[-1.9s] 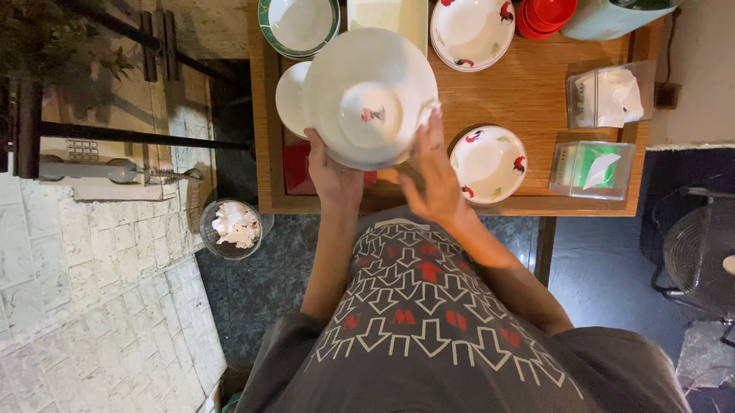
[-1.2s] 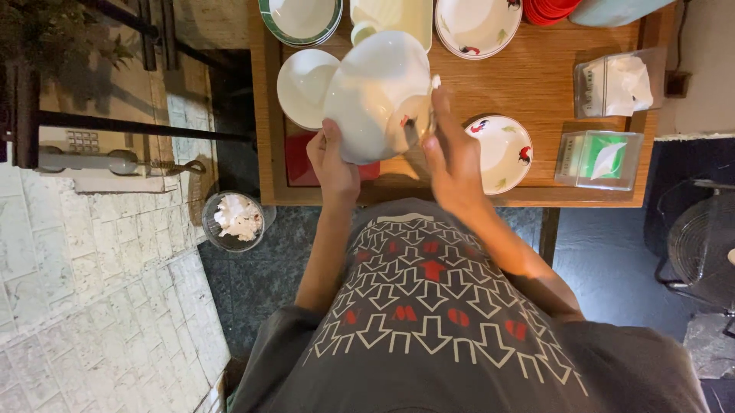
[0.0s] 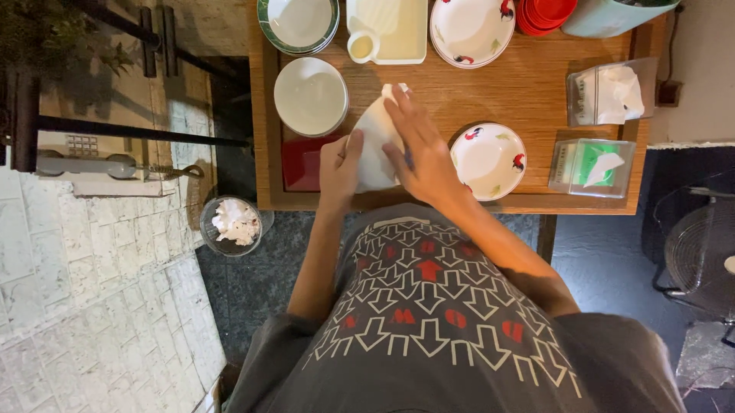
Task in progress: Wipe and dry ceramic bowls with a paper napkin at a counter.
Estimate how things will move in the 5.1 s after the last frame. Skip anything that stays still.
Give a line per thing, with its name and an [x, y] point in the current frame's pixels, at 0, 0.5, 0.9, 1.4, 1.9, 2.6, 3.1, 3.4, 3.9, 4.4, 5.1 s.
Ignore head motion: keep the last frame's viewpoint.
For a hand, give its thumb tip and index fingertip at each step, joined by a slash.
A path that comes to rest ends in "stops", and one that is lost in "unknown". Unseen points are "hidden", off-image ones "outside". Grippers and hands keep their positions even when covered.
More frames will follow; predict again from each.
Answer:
large white ceramic bowl: [381, 140] [383, 135] [379, 134] [382, 131] [388, 153] [387, 135] [388, 144] [385, 142] [379, 132] [375, 121] [375, 124]
crumpled white paper napkin: [393, 92] [384, 117] [392, 111] [402, 124] [408, 100] [393, 117] [424, 93] [415, 101] [399, 120] [391, 121] [408, 102]
left hand: [360, 128]/[364, 167] [347, 131]/[356, 166] [348, 133]/[356, 171] [345, 131]/[349, 169] [365, 149]/[360, 187] [351, 138]/[351, 176] [349, 142]/[349, 177] [345, 141]/[352, 174] [327, 125]/[355, 148] [315, 120]/[347, 124] [325, 121]/[353, 131]
right hand: [384, 141]/[384, 102] [362, 180]/[363, 135] [377, 173]/[384, 122] [377, 204]/[393, 139] [385, 174]/[397, 111] [376, 191]/[380, 139] [412, 153]/[419, 102] [407, 155]/[406, 114] [382, 185]/[386, 138] [365, 193]/[374, 143] [381, 168]/[394, 117]

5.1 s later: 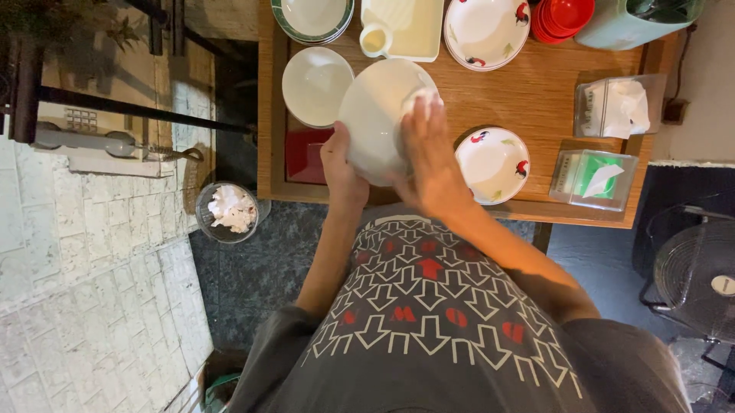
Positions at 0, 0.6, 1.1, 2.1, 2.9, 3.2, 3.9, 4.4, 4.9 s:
large white ceramic bowl: [386, 120] [372, 118] [372, 119] [369, 114] [369, 137] [377, 141] [378, 137] [381, 145] [381, 152]
crumpled white paper napkin: [420, 101] [396, 126] [416, 99] [391, 117] [385, 94] [390, 97] [379, 135] [395, 112] [394, 104]
left hand: [336, 115]/[363, 126] [323, 116]/[350, 131] [320, 115]/[351, 130] [313, 113]/[342, 127] [335, 141]/[342, 172] [347, 141]/[353, 178] [348, 134]/[355, 169] [356, 141]/[361, 178] [357, 141]/[361, 180]
right hand: [387, 165]/[405, 115] [373, 184]/[392, 136] [383, 161]/[406, 110] [369, 185]/[383, 128] [379, 160]/[377, 111] [384, 152]/[379, 107] [362, 199]/[364, 149] [379, 176]/[391, 126] [387, 157]/[385, 116]

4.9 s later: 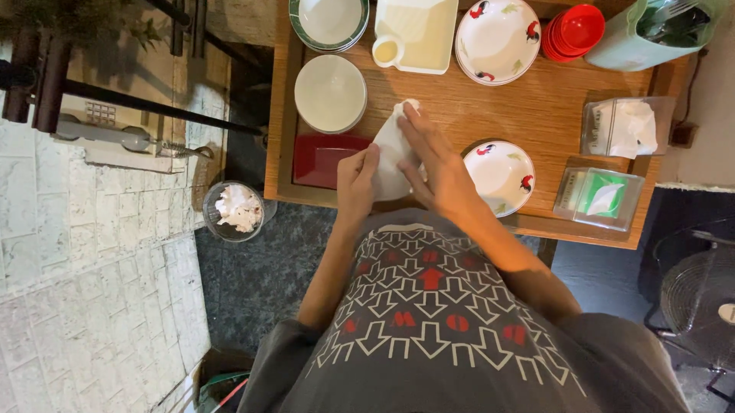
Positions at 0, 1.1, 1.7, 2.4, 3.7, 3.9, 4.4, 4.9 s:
large white ceramic bowl: [393, 155] [399, 153] [393, 147] [380, 138] [391, 133] [384, 134] [385, 134] [381, 139]
crumpled white paper napkin: [408, 109] [421, 101] [401, 127] [422, 107] [405, 130] [401, 139] [407, 125] [402, 129]
left hand: [370, 143]/[372, 182] [373, 152]/[371, 189] [366, 147]/[364, 182] [333, 139]/[354, 163] [340, 127]/[370, 137] [335, 131]/[364, 142] [335, 128]/[364, 134] [331, 130]/[359, 134]
right hand: [399, 160]/[399, 120] [412, 158]/[421, 106] [384, 203]/[395, 136] [419, 153]/[426, 111] [398, 161]/[395, 136] [407, 158]/[397, 145] [410, 153]/[404, 136] [399, 174]/[396, 144]

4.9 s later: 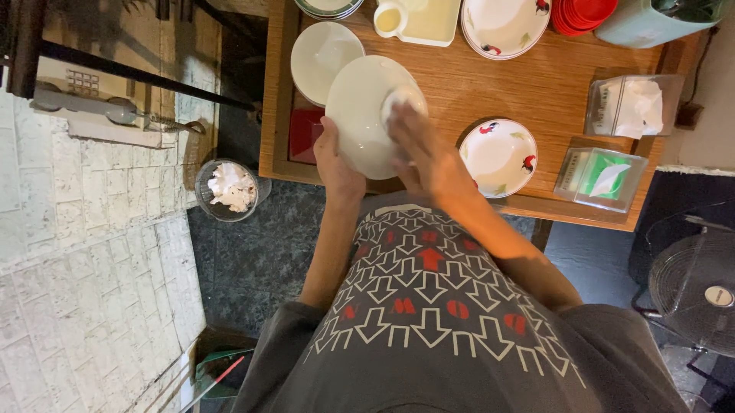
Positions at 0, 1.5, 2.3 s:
large white ceramic bowl: [374, 117] [376, 116] [392, 129]
left hand: [322, 106]/[352, 112] [333, 118]/[361, 136] [360, 132]/[374, 167]

